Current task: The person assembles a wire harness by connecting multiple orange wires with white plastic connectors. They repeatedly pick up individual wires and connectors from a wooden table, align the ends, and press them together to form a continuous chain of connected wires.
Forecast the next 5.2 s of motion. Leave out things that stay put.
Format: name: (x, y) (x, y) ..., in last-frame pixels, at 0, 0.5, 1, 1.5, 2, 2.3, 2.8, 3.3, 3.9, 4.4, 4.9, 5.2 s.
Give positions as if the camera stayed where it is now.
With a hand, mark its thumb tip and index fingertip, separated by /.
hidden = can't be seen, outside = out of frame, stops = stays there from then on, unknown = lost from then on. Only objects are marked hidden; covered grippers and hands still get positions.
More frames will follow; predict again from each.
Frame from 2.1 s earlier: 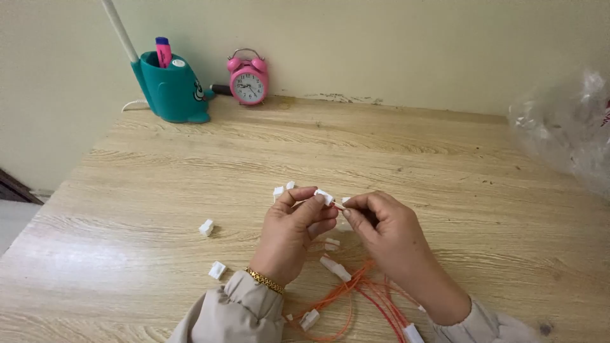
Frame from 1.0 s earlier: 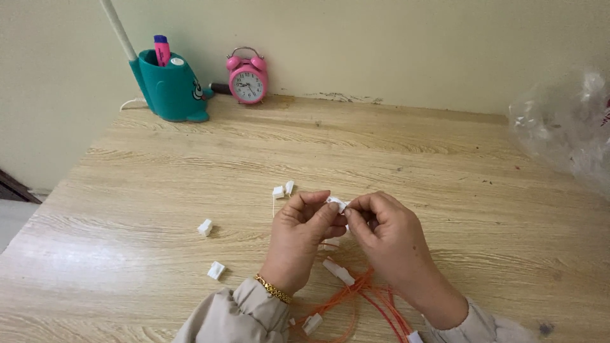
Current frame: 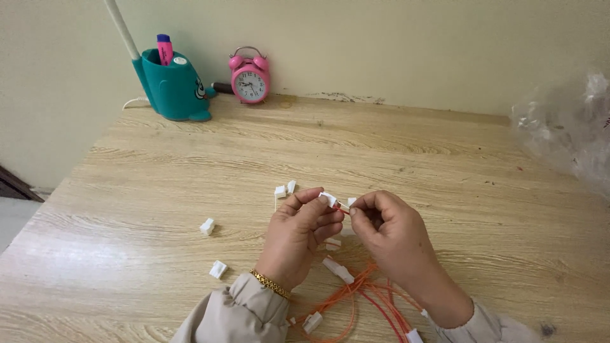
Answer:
left hand: (326, 200)/(320, 195) (340, 210)/(332, 200) (340, 210)/(330, 203) (334, 205)/(326, 198) (330, 201)/(324, 196) (331, 203)/(325, 191) (329, 202)/(326, 192) (337, 207)/(332, 196) (333, 204)/(328, 197) (330, 202)/(326, 196) stops

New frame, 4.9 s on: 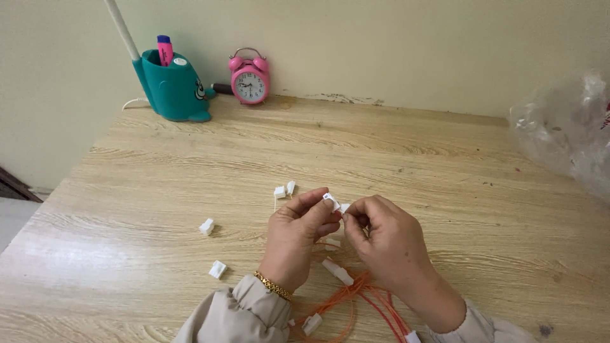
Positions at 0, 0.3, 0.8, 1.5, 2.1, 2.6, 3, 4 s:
bundle of orange wires with white connectors: (358, 286) (357, 286) (360, 286) (359, 287) (359, 287) (360, 287) (360, 287) (343, 273)
red wire with white connector: (332, 201) (331, 202) (335, 201) (334, 205) (334, 206) (329, 203) (336, 204) (291, 182)
left hand: (330, 203)/(327, 193) (327, 203)/(325, 196) (335, 204)/(329, 196) (334, 207)/(332, 195) (343, 213)/(334, 199) (337, 208)/(329, 195) (332, 207)/(334, 194) (291, 187)/(292, 176)
right hand: (351, 220)/(352, 219) (349, 219)/(349, 219) (350, 219)/(351, 218) (350, 219)/(350, 218) (354, 218)/(352, 217) (349, 217)/(347, 217) (351, 214)/(352, 214) (364, 214)/(363, 218)

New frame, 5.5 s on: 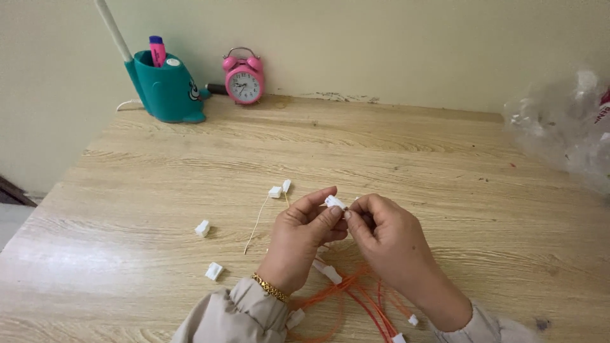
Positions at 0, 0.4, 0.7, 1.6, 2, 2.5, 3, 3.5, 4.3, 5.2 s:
bundle of orange wires with white connectors: (349, 281) (349, 282) (350, 283) (348, 284) (345, 282) (352, 278) (353, 278) (354, 276) (357, 269) (359, 273)
red wire with white connector: (335, 203) (337, 204) (336, 203) (330, 201) (328, 202) (338, 198) (346, 194) (339, 199) hidden hidden
red-orange wire with white connector: hidden hidden hidden hidden hidden (330, 271) (335, 272) (335, 267) (325, 209) (333, 215)
left hand: (339, 212)/(337, 190) (340, 212)/(333, 197) (339, 210)/(332, 196) (330, 207)/(327, 192) (331, 205)/(322, 191) (332, 211)/(325, 188) (336, 283)/(346, 257) (337, 274)/(347, 268) (323, 208)/(331, 200) (326, 210)/(333, 203)
right hand: (349, 217)/(351, 216) (352, 215)/(353, 218) (350, 217)/(352, 220) (349, 215)/(346, 211) (349, 211)/(347, 207) (355, 204)/(354, 206) (360, 200)/(360, 202) (354, 204)/(353, 203) (349, 212)/(349, 212) (342, 217)/(342, 217)

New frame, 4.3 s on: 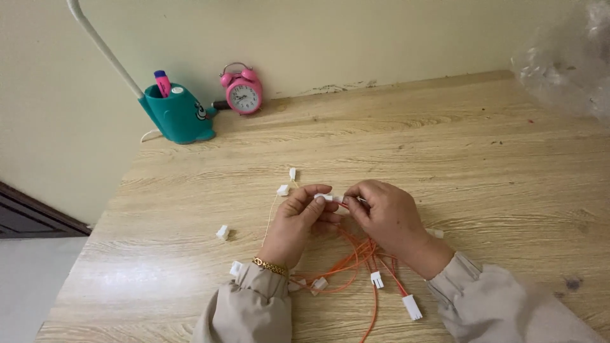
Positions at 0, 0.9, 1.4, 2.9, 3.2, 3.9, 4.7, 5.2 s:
red wire with white connector: hidden hidden hidden (343, 161) (369, 164) (372, 163) (381, 170) (385, 176)
red-orange wire with white connector: (326, 198) (335, 203) (320, 201) (311, 192) (318, 194) (323, 196) (328, 199) (327, 200)
left hand: (323, 198)/(331, 189) (327, 200)/(336, 191) (323, 199)/(328, 195) (310, 191)/(313, 182) (311, 192)/(321, 186) (312, 193)/(325, 185) (320, 195)/(331, 187) (330, 199)/(334, 193)

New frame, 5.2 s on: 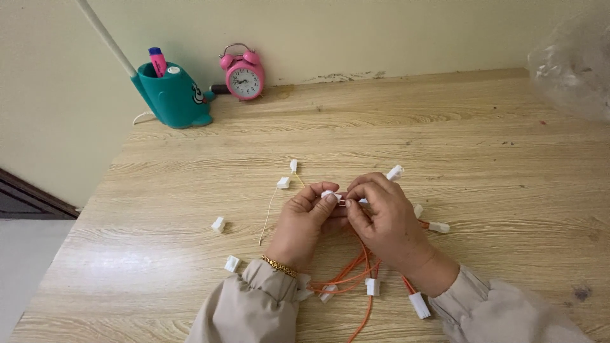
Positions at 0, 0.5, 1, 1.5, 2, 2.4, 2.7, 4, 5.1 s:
red wire with white connector: (395, 173) (401, 177) (402, 180) (401, 185) (405, 190) (407, 191) (407, 193) hidden hidden
red-orange wire with white connector: (331, 196) (332, 193) (335, 195) (335, 195) (331, 192) (336, 192) (336, 195) (344, 184) hidden
left hand: (333, 196)/(337, 189) (328, 191)/(332, 182) (332, 194)/(335, 185) (332, 193)/(336, 185) (331, 197)/(332, 179) (333, 194)/(336, 183) (337, 196)/(338, 187) (297, 182)/(292, 165) (256, 171)/(247, 154)
right hand: (350, 199)/(351, 202) (347, 200)/(349, 200) (352, 197)/(353, 198) (348, 200)/(350, 203) (349, 196)/(350, 197) (351, 196)/(351, 196) (352, 196)/(352, 198) (409, 170)/(405, 166) (355, 203)/(364, 194)

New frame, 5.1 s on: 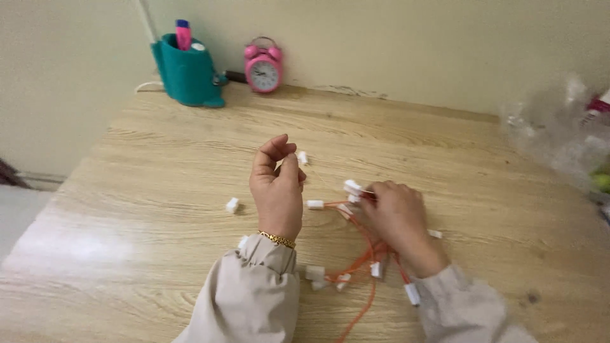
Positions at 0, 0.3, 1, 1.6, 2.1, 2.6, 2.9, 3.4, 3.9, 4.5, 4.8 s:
bundle of orange wires with white connectors: (375, 248) (383, 237) (380, 241) stops
white wire with white connector: (285, 193) (285, 193) (285, 168) (285, 142) (312, 148) (307, 155) (305, 152) (276, 149) (267, 157) (267, 161) (272, 168)
yellow wire with white connectors: (304, 160) (304, 160) (314, 176) (333, 143) (319, 152) (306, 158) (306, 157) (353, 146) (356, 136) (355, 159) (355, 159)
left hand: (290, 158)/(287, 140) (254, 154)/(252, 137) (278, 199)/(278, 199) (282, 158)/(301, 150) (312, 165)/(314, 149) (328, 183)/(305, 156) (321, 173)/(326, 155) (289, 162)/(301, 152) (279, 166)/(290, 155) (287, 164)/(293, 152) (296, 168)/(299, 158)
right hand: (361, 203)/(368, 196) (401, 173)/(397, 174) (309, 195)/(326, 195) (334, 150)/(333, 153) (317, 164)/(314, 150) (317, 168)/(314, 168) (315, 162)/(314, 163) (354, 148)/(353, 146) (356, 135)/(355, 135) (387, 126)/(382, 122) (489, 206)/(488, 194)

